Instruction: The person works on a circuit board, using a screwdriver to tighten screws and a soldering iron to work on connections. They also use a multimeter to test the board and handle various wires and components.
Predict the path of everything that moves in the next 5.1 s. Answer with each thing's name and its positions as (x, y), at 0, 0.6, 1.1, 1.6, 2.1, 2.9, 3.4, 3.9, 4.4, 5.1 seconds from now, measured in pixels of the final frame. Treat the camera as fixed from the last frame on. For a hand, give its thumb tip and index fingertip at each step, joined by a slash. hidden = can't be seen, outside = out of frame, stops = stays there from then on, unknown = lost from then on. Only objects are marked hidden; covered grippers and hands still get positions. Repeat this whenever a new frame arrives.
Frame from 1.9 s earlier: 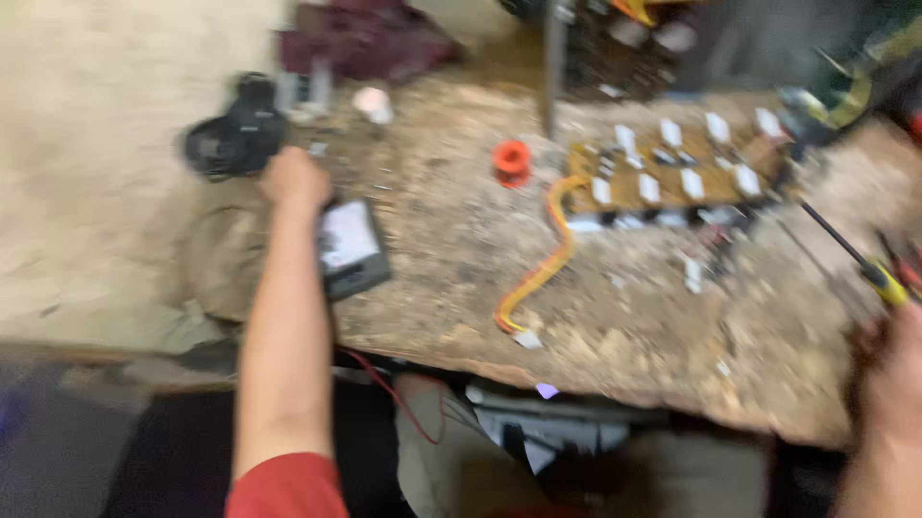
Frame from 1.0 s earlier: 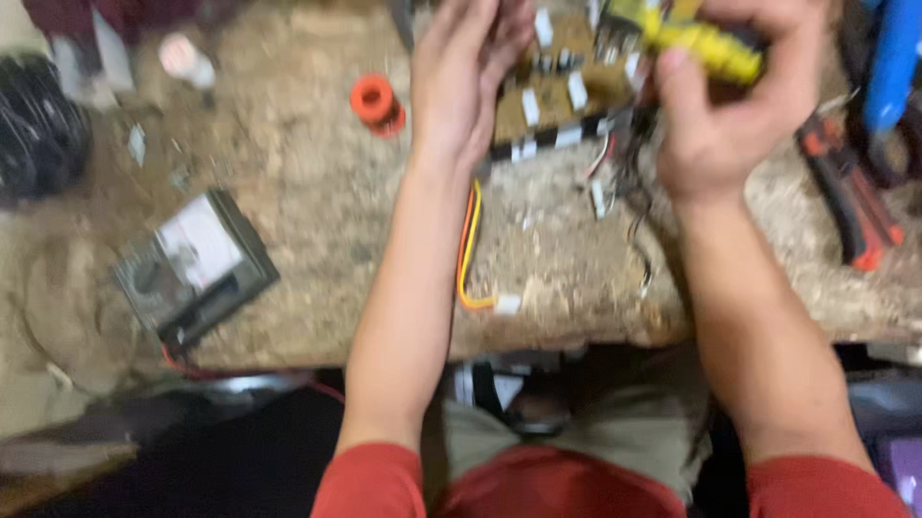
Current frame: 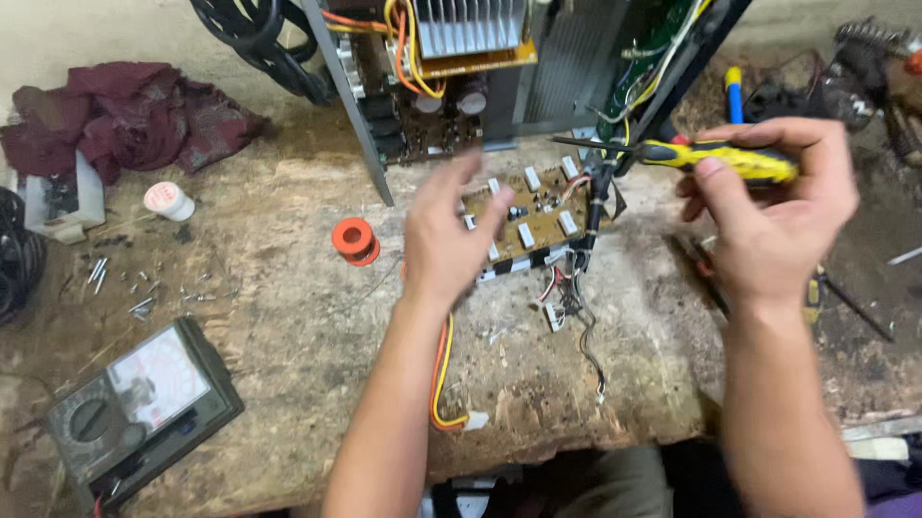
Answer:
yellow and black screwdriver: (691, 155) (679, 87) (681, 77) (666, 84) (614, 87) (616, 82) (634, 82) (615, 66) (621, 71) (613, 75)
brown circuit board with metal heatsink and wires: (530, 216) (511, 206) (509, 199) (505, 198) (504, 198) (507, 214) stops
left hand: (504, 188)/(479, 150) (528, 217)/(502, 174) (529, 213)/(502, 172) (528, 212)/(498, 171) (525, 211)/(497, 171) (606, 253)/(573, 138) (607, 243)/(581, 139) stops
right hand: (703, 151)/(750, 139) (666, 96)/(679, 74) (667, 94)/(676, 68) (655, 99)/(662, 73) (604, 110)/(604, 89) (610, 105)/(609, 97) (616, 108)/(627, 106) (602, 92)/(602, 83) (608, 91)/(608, 85) (597, 79)/(609, 58)

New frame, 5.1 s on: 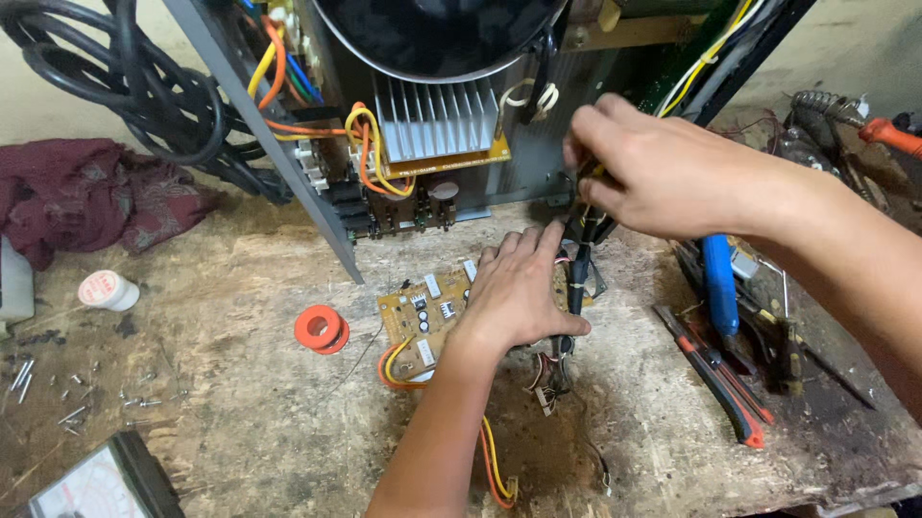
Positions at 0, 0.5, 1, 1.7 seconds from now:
yellow and black screwdriver: (591, 176) (587, 190) (583, 203) (821, 289)
right hand: (575, 181)/(585, 157) (569, 190)/(598, 166) (588, 214)/(581, 174) (820, 304)/(822, 283)

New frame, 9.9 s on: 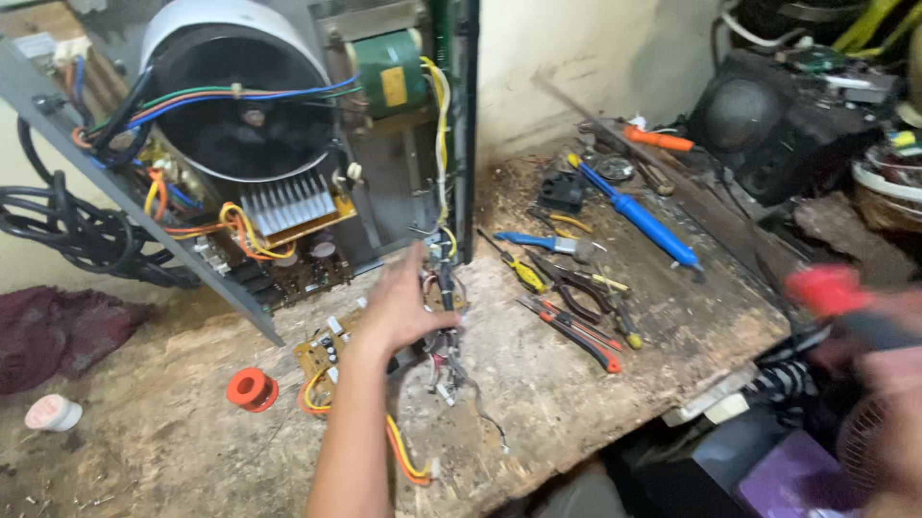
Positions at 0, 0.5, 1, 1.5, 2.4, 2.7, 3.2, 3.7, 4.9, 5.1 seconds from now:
brown circuit board with metal heatsink and wires: (377, 338) (379, 336) (379, 336) (387, 336) (384, 337) (385, 328) (389, 322) (389, 333) stops
long screwdriver with red and black handle: (821, 291) (657, 305) stops
left hand: (461, 319)/(413, 239) (306, 396)/(280, 364) (288, 390)/(264, 365) (305, 386)/(284, 352) (361, 410)/(278, 363) (349, 424)/(276, 364) (345, 403)/(274, 362) (320, 378)/(263, 367) (312, 375)/(265, 368) (312, 374)/(264, 368)
right hand: (790, 371)/(785, 349) (665, 236)/(662, 220) (621, 182)/(625, 169) (617, 193)/(616, 177) (450, 389)/(447, 346) (482, 347)/(483, 323) (471, 317)/(468, 304) (459, 321)/(461, 292) (454, 327)/(469, 295) (452, 326)/(467, 295)

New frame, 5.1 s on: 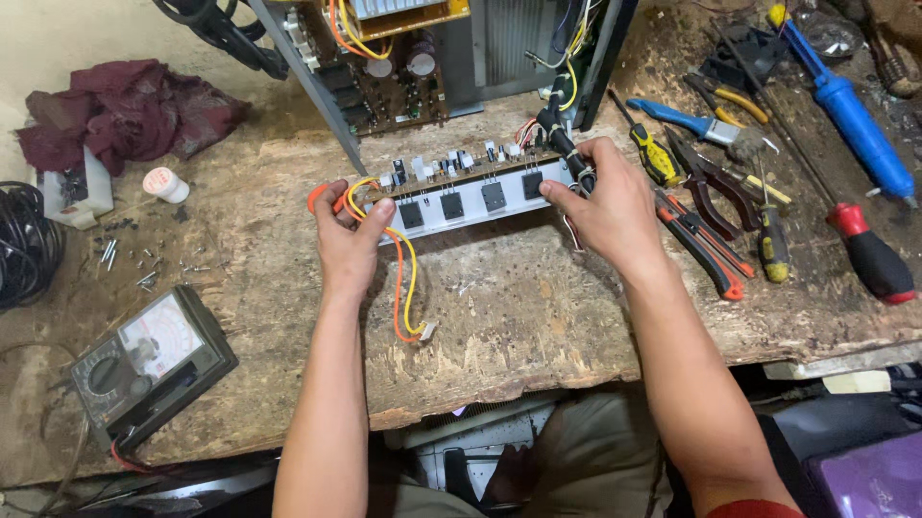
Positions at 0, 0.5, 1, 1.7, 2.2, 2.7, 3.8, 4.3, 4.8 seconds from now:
right hand: (549, 189)/(577, 158) (521, 194)/(514, 197) (536, 212)/(506, 215) (536, 215)/(506, 215) (538, 216)/(501, 218) (540, 224)/(522, 202) (549, 216)/(538, 173) (547, 211)/(536, 194) (672, 181)/(680, 162)

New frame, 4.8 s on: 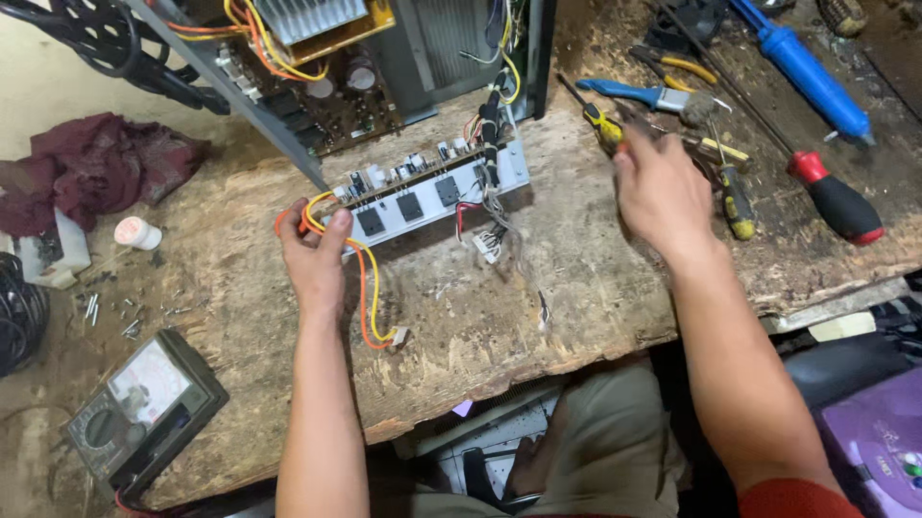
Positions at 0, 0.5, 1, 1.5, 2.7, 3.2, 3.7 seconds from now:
right hand: (619, 156)/(625, 135) (459, 199)/(455, 191) (476, 206)/(463, 206) (485, 199)/(460, 199) (453, 219)/(428, 207) (442, 225)/(415, 224) (434, 238)/(412, 231)

